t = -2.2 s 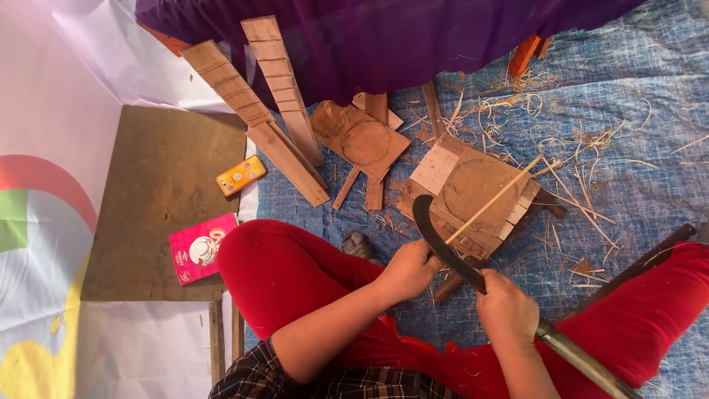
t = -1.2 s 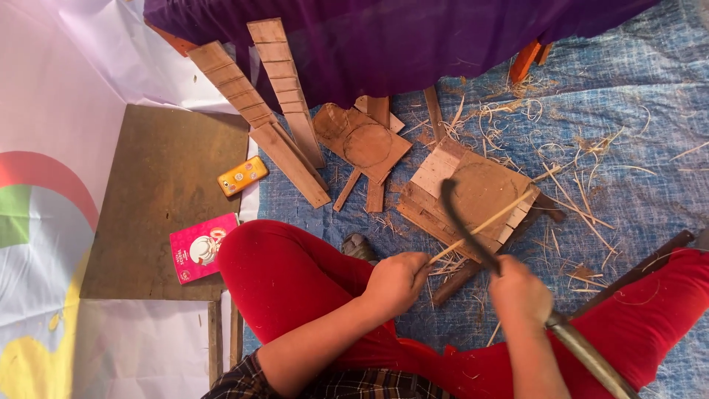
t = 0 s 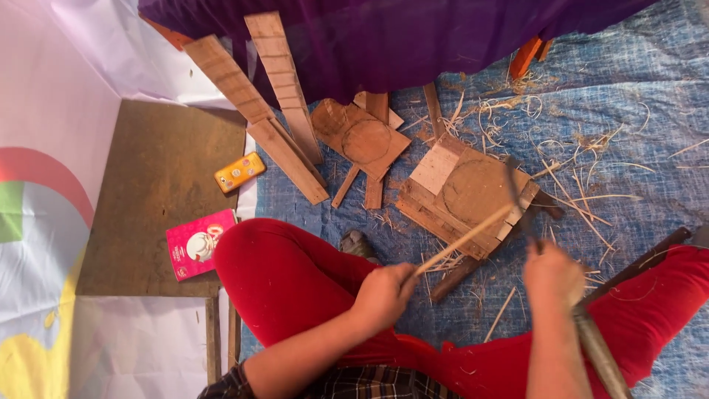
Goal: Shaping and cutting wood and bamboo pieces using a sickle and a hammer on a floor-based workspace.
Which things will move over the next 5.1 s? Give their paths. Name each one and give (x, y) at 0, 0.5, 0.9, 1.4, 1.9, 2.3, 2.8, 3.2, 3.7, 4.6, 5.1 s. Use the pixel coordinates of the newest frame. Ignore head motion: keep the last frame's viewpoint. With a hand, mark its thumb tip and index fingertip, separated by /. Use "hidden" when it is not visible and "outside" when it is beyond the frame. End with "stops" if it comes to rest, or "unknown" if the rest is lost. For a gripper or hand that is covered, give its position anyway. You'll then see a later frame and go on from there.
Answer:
curved sickle with long handle: (548, 264) (529, 261) (575, 265) (502, 274) (558, 250) (530, 260) (488, 278) (521, 268) (518, 267) (505, 262) (500, 263)
thin bamboo stick: (463, 241) (463, 240) (453, 261) (462, 234) (476, 268) (441, 224) (440, 238) (444, 258) (444, 264) (433, 267) (419, 221)
left hand: (415, 284)/(417, 280) (419, 278)/(421, 273) (403, 299)/(406, 294) (411, 274)/(411, 266) (421, 287)/(426, 278) (432, 238)/(445, 226) (438, 240)/(442, 251) (443, 259)/(451, 254) (439, 269)/(445, 264) (431, 269)/(437, 266) (405, 236)/(412, 234)
right hand: (531, 249)/(538, 259) (509, 250)/(516, 254) (551, 227)/(556, 242) (490, 262)/(495, 258) (536, 243)/(534, 247) (521, 260)/(512, 264) (483, 266)/(489, 258) (506, 251)/(512, 246) (494, 259)/(500, 255) (487, 261)/(494, 258) (504, 282)/(524, 283)

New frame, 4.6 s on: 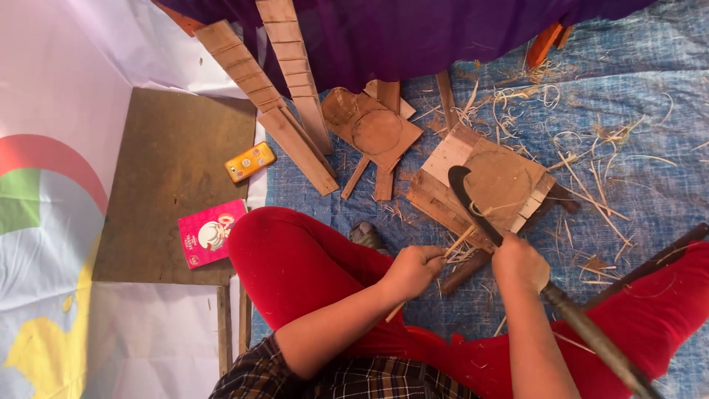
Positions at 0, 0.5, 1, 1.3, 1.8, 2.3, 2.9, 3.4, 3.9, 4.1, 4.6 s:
curved sickle with long handle: (515, 257) (500, 260) (442, 203) (446, 216) (439, 217) (439, 218) (507, 230) (486, 256) outside stops
thin bamboo stick: (441, 260) (427, 215) (409, 194) (411, 201) (409, 201) (408, 198) (413, 158) (438, 211) (532, 114) (523, 115) (534, 159)
left hand: (439, 263)/(445, 260) (413, 229)/(420, 228) (398, 206)/(398, 207) (400, 213)/(401, 216) (396, 212)/(398, 212) (396, 213)/(396, 212) (400, 184)/(398, 182) (417, 204)/(421, 201) (477, 203)/(478, 170) (498, 226)/(510, 223) (497, 215)/(510, 210)
right hand: (496, 256)/(503, 253) (514, 277)/(534, 279) (462, 232)/(489, 228) (461, 249)/(484, 250) (458, 247)/(480, 252) (459, 250)/(483, 256) (506, 243)/(529, 242) (535, 226)/(532, 209) (519, 238)/(504, 237) (507, 245)/(484, 248) (463, 262)/(454, 265)

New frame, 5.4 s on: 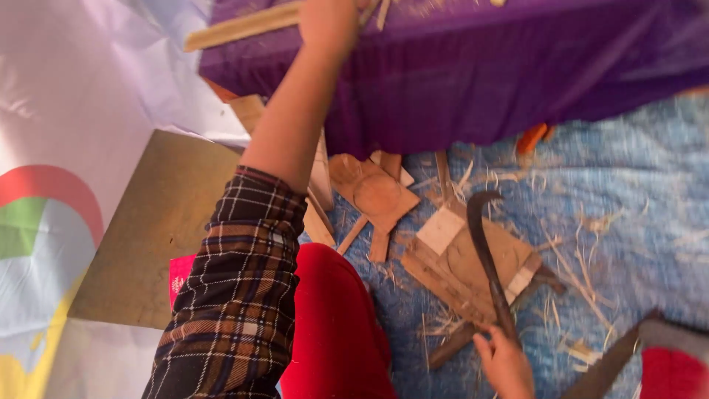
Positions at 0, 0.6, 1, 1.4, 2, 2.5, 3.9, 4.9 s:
curved sickle with long handle: (496, 290) (543, 302) (555, 340) (537, 324) (518, 332) stops
square wooden board with drawn circle: (483, 257) (483, 257) (483, 257) (481, 272) (492, 296) (403, 223) (384, 248) (384, 248)
claw hammer with wooden handle: (452, 345) (452, 345) (452, 345) (452, 345) (452, 345) (452, 345) hidden (500, 179)
left hand: (349, 15)/(351, 14) (394, 88)/(397, 84) (417, 189)/(417, 181) (452, 251)/(444, 243) (481, 283)/(472, 280) (382, 222)/(382, 229) (442, 279)/(404, 252) (454, 296)/(414, 249)
right hand: (479, 342)/(487, 330) (511, 347)/(527, 350) (529, 369)/(545, 377) (512, 346)/(524, 347) (528, 336)/(514, 336) (496, 337)/(494, 340) unknown

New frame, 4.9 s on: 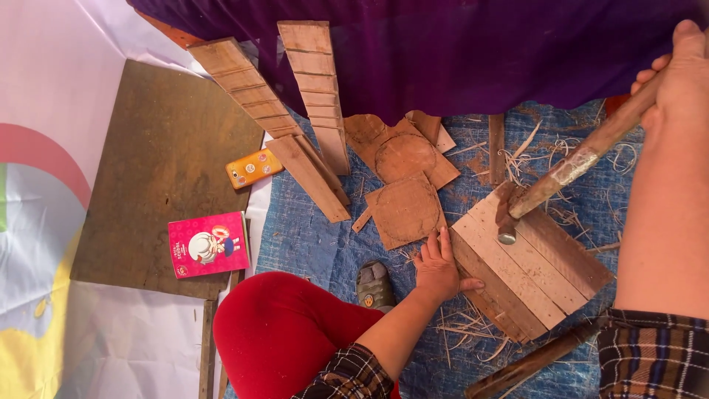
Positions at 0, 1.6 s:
claw hammer with wooden handle: (582, 158) (535, 189)
right hand: (699, 23)/(674, 39) (572, 111)/(599, 113)

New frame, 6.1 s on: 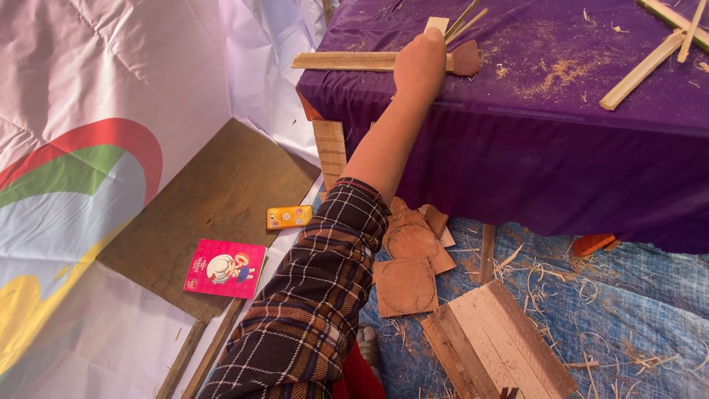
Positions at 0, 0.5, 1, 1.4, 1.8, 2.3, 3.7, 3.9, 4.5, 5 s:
square wooden board with drawn circle: (405, 287) (405, 287) (405, 287) (405, 287) (405, 287) (414, 293) (474, 225) (497, 284) (497, 329) (496, 338)
claw hammer with wooden handle: hidden hidden outside outside outside outside (476, 335) (467, 323) (442, 318) (442, 318)
small slatted wooden stool: (495, 349) (495, 349) (522, 357) (521, 355) (519, 361) (526, 366) stops

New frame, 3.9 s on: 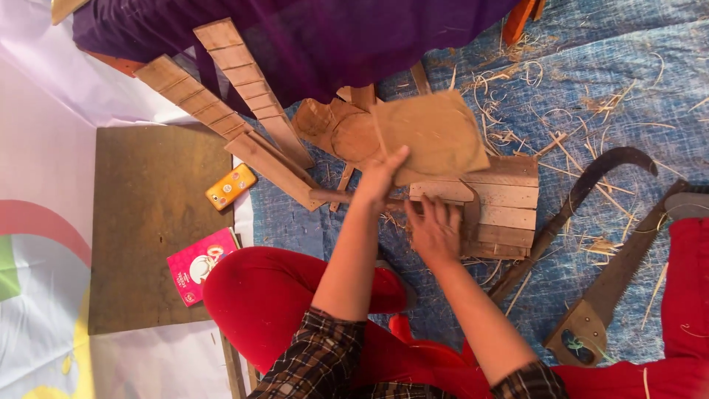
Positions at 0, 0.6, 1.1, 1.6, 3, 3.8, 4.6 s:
square wooden board with drawn circle: (430, 135) (454, 175) (459, 182) (464, 176) (491, 195) (493, 203) (468, 196)
claw hammer with wooden handle: (393, 204) (360, 219) stops
hand saw with wooden handle: (615, 277) (615, 277) (615, 277) (607, 272) (606, 248) (541, 236) (517, 214)
left hand: (406, 147)/(400, 149) (444, 188)/(443, 193) (452, 208)/(448, 222) (459, 209)/(453, 225) (464, 234)/(472, 167) (469, 212)/(449, 192) (488, 222)/(478, 192)
right hand: (416, 238)/(409, 202) (416, 240)/(418, 227) (530, 271)/(553, 272) (557, 295)/(584, 313) (564, 279)/(557, 282) (534, 290)/(553, 264) (508, 295)/(524, 267)

